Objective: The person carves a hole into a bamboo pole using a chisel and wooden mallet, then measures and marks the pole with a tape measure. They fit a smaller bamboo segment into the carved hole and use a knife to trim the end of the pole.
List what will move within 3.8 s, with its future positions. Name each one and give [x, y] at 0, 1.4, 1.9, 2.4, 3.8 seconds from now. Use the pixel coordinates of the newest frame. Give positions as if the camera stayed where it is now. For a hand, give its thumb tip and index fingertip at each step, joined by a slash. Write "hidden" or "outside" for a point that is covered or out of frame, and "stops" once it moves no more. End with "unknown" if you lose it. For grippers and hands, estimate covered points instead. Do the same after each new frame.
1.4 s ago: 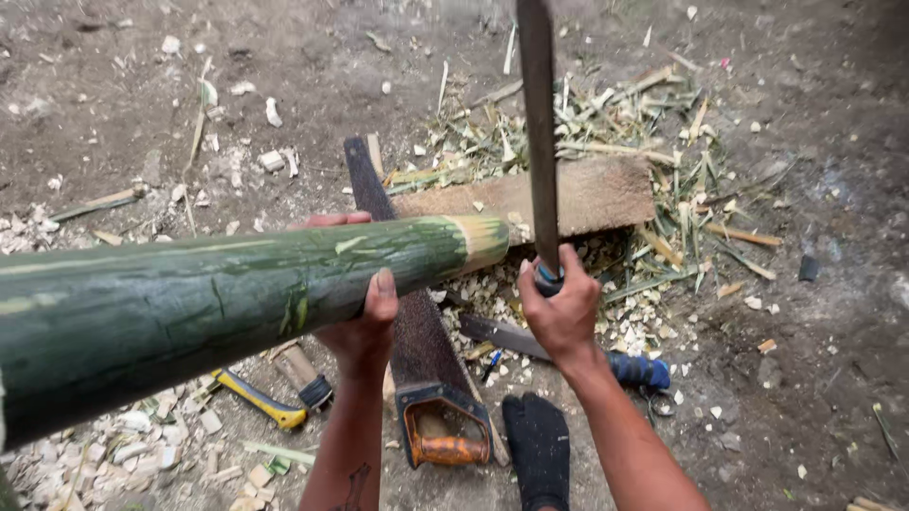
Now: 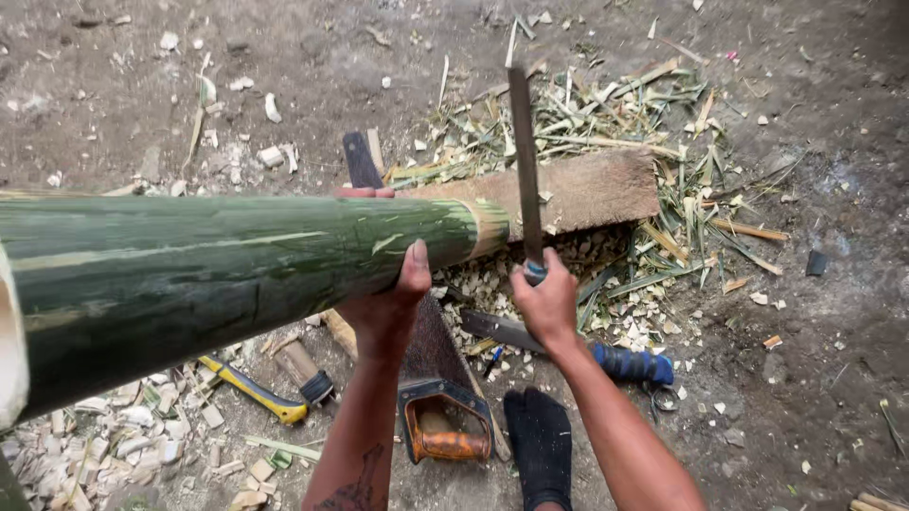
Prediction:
machete with dark teal handle: [527, 177] [520, 167] [504, 203] [521, 191] [543, 138]
left hand: [420, 248]/[358, 201] [420, 271]/[354, 204] [365, 239]/[311, 212] [409, 251]/[351, 209] [408, 242]/[323, 197]

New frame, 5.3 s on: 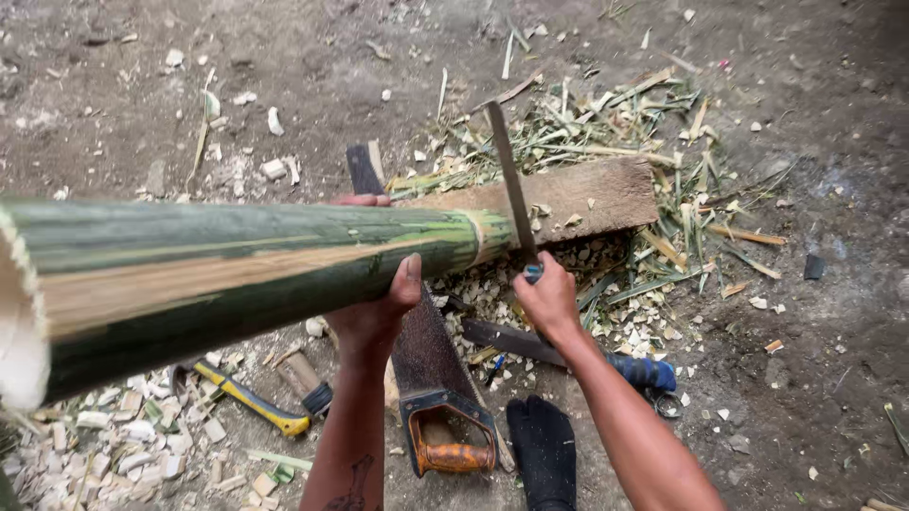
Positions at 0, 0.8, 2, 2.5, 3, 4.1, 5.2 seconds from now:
short green bamboo segment: [270, 270] [266, 291] [273, 290] [270, 292] [273, 274] [272, 298] [268, 315]
machete with dark teal handle: [513, 193] [526, 158] [511, 199] [533, 183] [524, 186] [553, 156] [547, 151]
left hand: [412, 257]/[353, 204] [405, 261]/[324, 231] [419, 266]/[356, 229] [408, 259]/[336, 230] [412, 270]/[314, 229] [415, 271]/[342, 231] [419, 275]/[338, 245]
right hand: [520, 270]/[523, 264] [527, 280]/[536, 277] [521, 280]/[527, 277] [525, 278]/[532, 280] [526, 287]/[532, 287] [526, 276]/[534, 278] [524, 273]/[533, 277]

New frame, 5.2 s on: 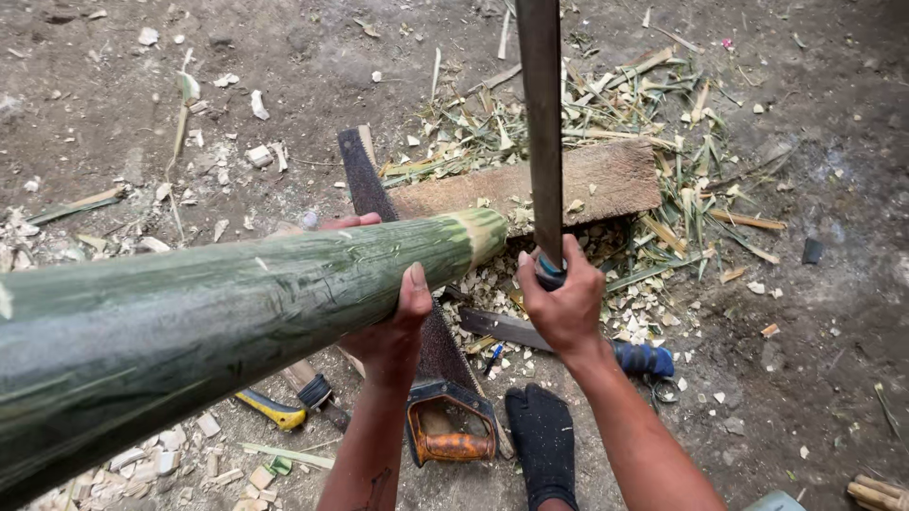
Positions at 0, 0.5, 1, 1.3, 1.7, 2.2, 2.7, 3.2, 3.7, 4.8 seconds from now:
short green bamboo segment: [256, 315] [260, 312] [263, 313] [266, 309] [266, 311] [268, 311] [269, 290] [279, 280] [276, 279] [406, 164]
machete with dark teal handle: [544, 135] [519, 155] [498, 177] [523, 137] [533, 136] [528, 146] [512, 178] [506, 186] [518, 165] [568, 204]
left hand: [414, 269]/[328, 239] [409, 274]/[335, 237] [421, 282]/[346, 235] [428, 280]/[360, 230] [419, 285]/[356, 230] [419, 275]/[354, 231] [427, 262]/[341, 230] [435, 250]/[354, 210] [445, 236]/[363, 212] [478, 236]/[436, 219]
right hand: [520, 262]/[529, 266] [515, 268]/[519, 269] [519, 263]/[523, 254] [523, 263]/[531, 257] [537, 264]/[548, 257] [529, 259]/[535, 255] [521, 262]/[527, 259] [519, 269]/[526, 263] [514, 259]/[521, 258] [531, 290]/[562, 266]

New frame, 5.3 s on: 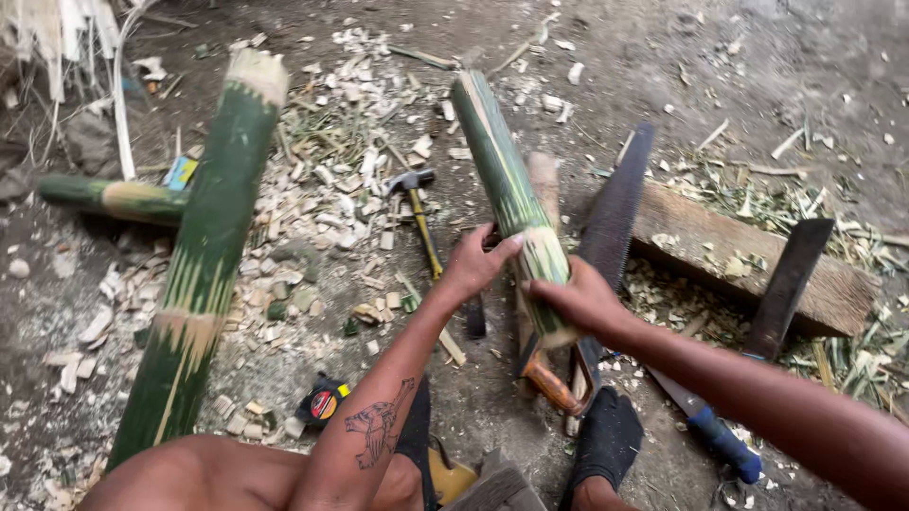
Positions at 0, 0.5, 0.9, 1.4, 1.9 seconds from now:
short green bamboo segment: [511, 199] [458, 189] [466, 214] stops
hand saw with orange handle: [605, 248] [605, 248] [570, 259] [236, 278] [26, 382]
left hand: [518, 241]/[508, 232] [468, 278]/[472, 264] [463, 290]/[468, 285] [231, 332]/[241, 324] [148, 397]/[154, 394]
right hand: [531, 292]/[553, 276] [477, 281]/[512, 260] [484, 338]/[514, 332] [220, 375]/[244, 364] [63, 434]/[93, 427]

